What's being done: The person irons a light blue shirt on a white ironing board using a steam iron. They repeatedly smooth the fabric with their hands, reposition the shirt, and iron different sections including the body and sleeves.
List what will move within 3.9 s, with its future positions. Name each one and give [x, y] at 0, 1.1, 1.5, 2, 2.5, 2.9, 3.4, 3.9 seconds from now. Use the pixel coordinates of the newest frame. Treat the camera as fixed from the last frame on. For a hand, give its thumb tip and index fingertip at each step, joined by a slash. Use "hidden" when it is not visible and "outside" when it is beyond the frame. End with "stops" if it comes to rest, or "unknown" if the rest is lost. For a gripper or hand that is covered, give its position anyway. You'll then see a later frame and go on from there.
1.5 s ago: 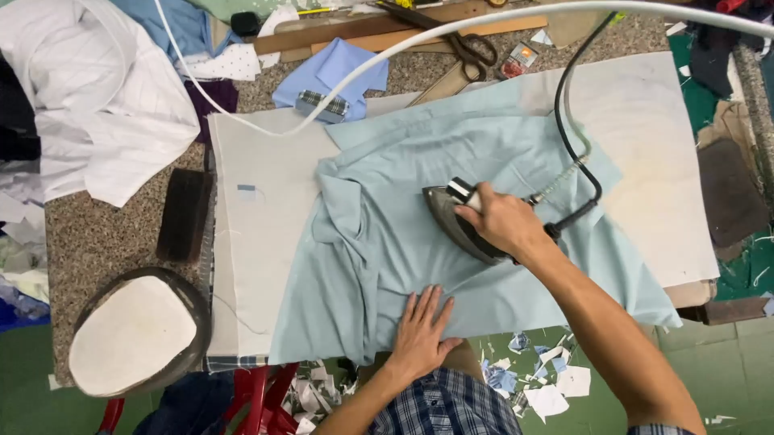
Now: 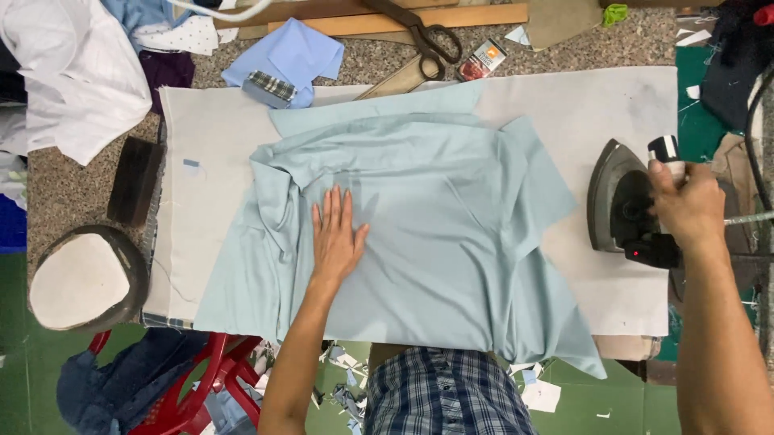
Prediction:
steam iron: [635, 203] [633, 206] [633, 206] [639, 208] [519, 310] [349, 310] [346, 216] [339, 308]
left hand: [366, 224]/[347, 192] [400, 273]/[388, 241] [375, 218]/[357, 188] [480, 348]/[485, 305] [358, 276]/[346, 243] [263, 339]/[244, 303] [259, 338]/[239, 306] [271, 345]/[249, 307]
right hand: [655, 162]/[670, 178] [409, 268]/[411, 242] [537, 230]/[549, 210] [652, 197]/[672, 171] [514, 315]/[545, 294] [308, 316]/[338, 288] [323, 197]/[351, 196] [307, 313]/[332, 298]

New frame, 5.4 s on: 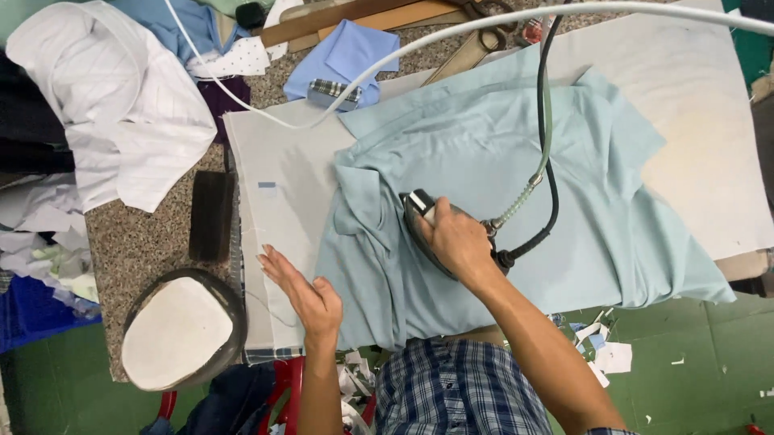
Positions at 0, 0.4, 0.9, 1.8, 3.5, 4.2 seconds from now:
light blue shirt: [508, 205] [508, 205] [508, 205] [482, 214] outside [614, 390]
steam iron: [444, 233] [519, 207] [621, 284] [717, 137] stops
round pressing pad with white top: [181, 331] [181, 331] [181, 331] [181, 331] [476, 308] [489, 243]
left hand: [320, 277]/[274, 253] [417, 275]/[381, 238] [523, 230]/[492, 200] [358, 280]/[347, 270] [477, 292]/[474, 265] [475, 302]/[442, 287]
right hand: [416, 219]/[440, 220] [510, 178]/[535, 183] [634, 264]/[647, 259] [546, 134]/[550, 115] outside outside

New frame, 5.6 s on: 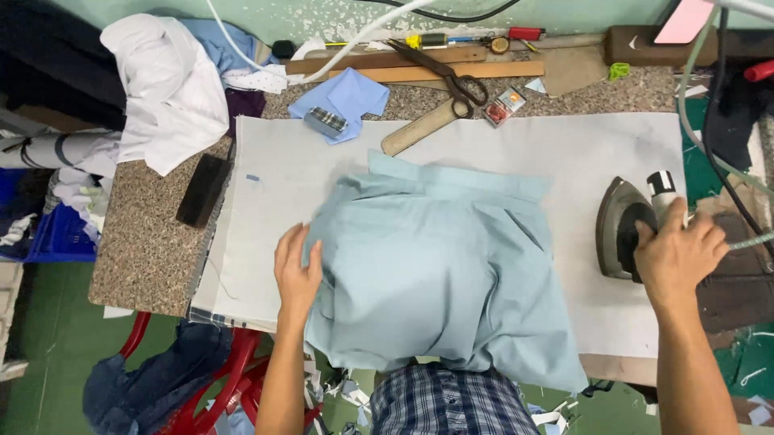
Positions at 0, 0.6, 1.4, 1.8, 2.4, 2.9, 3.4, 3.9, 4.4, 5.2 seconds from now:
light blue shirt: [435, 266] [410, 269] [422, 271] [424, 274] [427, 281] stops
steam iron: [639, 230] [644, 220] [644, 220] [644, 220] [646, 216] [624, 228] [430, 260] [456, 268] [394, 257] [431, 260]
dark rectangular block: [203, 190] [203, 190] [203, 190] [203, 190] [203, 190] [203, 190] [203, 190] [203, 190] [203, 190] [199, 220]
left hand: [316, 240]/[305, 223] [273, 237]/[270, 242] [370, 372]/[368, 367] [399, 293]/[396, 259] [492, 289]/[473, 248] [424, 261]/[410, 229] [391, 257]/[367, 228] [389, 257]/[365, 227] [251, 219]/[220, 207] [194, 225]/[199, 212]
right hand: [649, 219]/[686, 194] [495, 267]/[504, 249] [529, 282]/[521, 278] [440, 262]/[450, 237] [640, 241]/[681, 220] [611, 207]/[629, 194] [390, 237]/[418, 238] [430, 239]/[458, 242] [348, 263]/[369, 245] [399, 257]/[423, 242]

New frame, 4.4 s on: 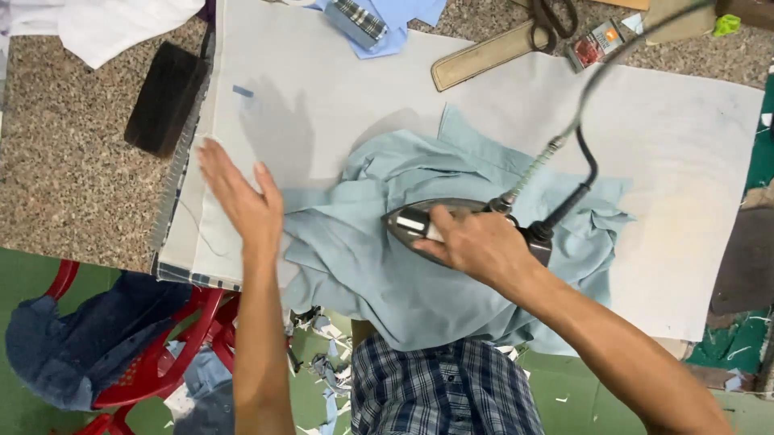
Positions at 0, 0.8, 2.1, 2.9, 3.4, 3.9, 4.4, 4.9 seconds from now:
light blue shirt: [453, 242] [453, 242] [453, 242] [453, 242] [457, 247] [476, 231] [466, 230] [466, 243]
steam iron: [457, 230] [499, 239] [689, 311] [701, 267] stops
dark rectangular block: [166, 99] [178, 153] [495, 223] [267, 160] [238, 168] stops
left hand: [266, 161]/[218, 140] [185, 168]/[183, 144] [524, 254]/[539, 219] [305, 180]/[281, 145] [392, 175]/[389, 150] [448, 107]/[447, 88] [398, 328]/[403, 290] [430, 380]/[421, 358]
right hand: [419, 243]/[445, 220] [480, 237]/[512, 221] [744, 296]/[757, 303] [700, 302]/outside [528, 209]/[534, 213] [595, 186]/[604, 194] [483, 331]/[509, 315] [544, 351]/[538, 343]

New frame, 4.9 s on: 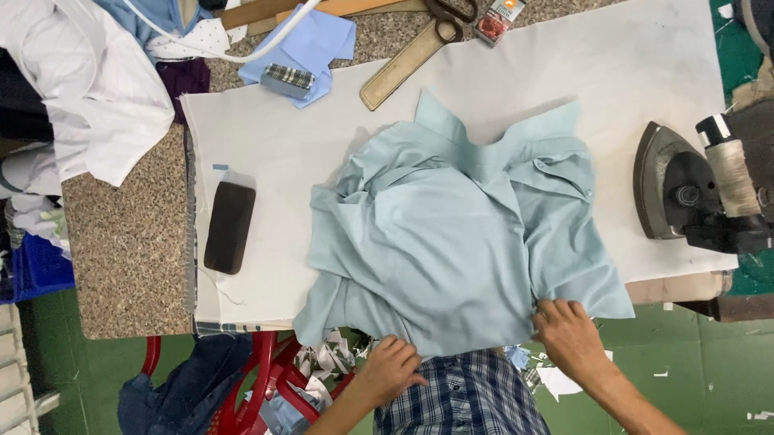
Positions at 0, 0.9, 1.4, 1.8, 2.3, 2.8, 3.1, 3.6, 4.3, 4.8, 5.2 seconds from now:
steam iron: [689, 187] [689, 187] [689, 187] [689, 187] [689, 187] [683, 190] [682, 204] [420, 256] [406, 240] [407, 304] [448, 222]
left hand: [428, 372]/[418, 354] [408, 255]/[406, 218] [403, 215]/[402, 181] [429, 240]/[429, 191] [437, 243]/[436, 191] [507, 342]/[512, 296] [435, 234]/[438, 197] [373, 259]/[381, 177] [377, 258]/[376, 172] [376, 261]/[383, 179] [378, 259]/[387, 180]
right hand: [544, 320]/[536, 313] [435, 211]/[439, 192] [446, 206]/[467, 185] [448, 221]/[465, 198] [527, 241]/[549, 218] [711, 191]/[740, 160] [683, 180]/[699, 182] [412, 235]/[445, 228] [393, 213]/[417, 228] [390, 297]/[420, 305] [435, 207]/[467, 212]

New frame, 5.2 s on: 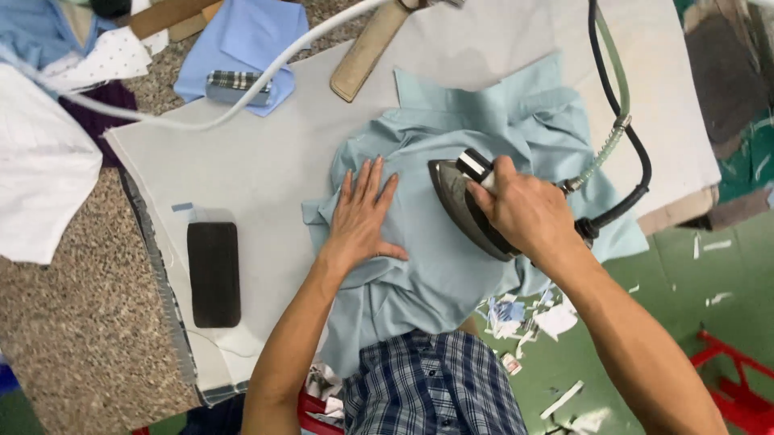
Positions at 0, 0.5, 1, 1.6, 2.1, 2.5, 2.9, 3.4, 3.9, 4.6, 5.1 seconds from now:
light blue shirt: [460, 211] [460, 211] [460, 211] [460, 211] [460, 211] [460, 211] [460, 211] [460, 211] [460, 211] [473, 202] [477, 184]
steam iron: [481, 205] [455, 213] [464, 213] [523, 264] [702, 160] [674, 96] stops
dark rectangular block: [214, 274] [214, 274] [214, 274] [214, 274] [214, 274] [214, 274] [210, 263] [457, 212] [309, 130] [247, 171] [247, 171]
left hand: [406, 264]/[396, 177] [406, 263]/[390, 176] [406, 260]/[392, 176] [407, 258]/[394, 176] [480, 239]/[436, 183] [527, 238]/[485, 198] [243, 273]/[192, 261] [467, 244]/[472, 205] [334, 158]/[311, 122] [354, 204]/[341, 196] [387, 99]/[381, 82]
right hand: [470, 193]/[503, 190] [431, 193]/[461, 190] [447, 196]/[477, 193] [520, 317]/[511, 281] [714, 138]/[734, 128] [690, 64]/[714, 51] [643, 162]/[684, 119] [574, 279]/[614, 260] [538, 309]/[563, 293] [501, 176]/[511, 170] [536, 97]/[545, 99]

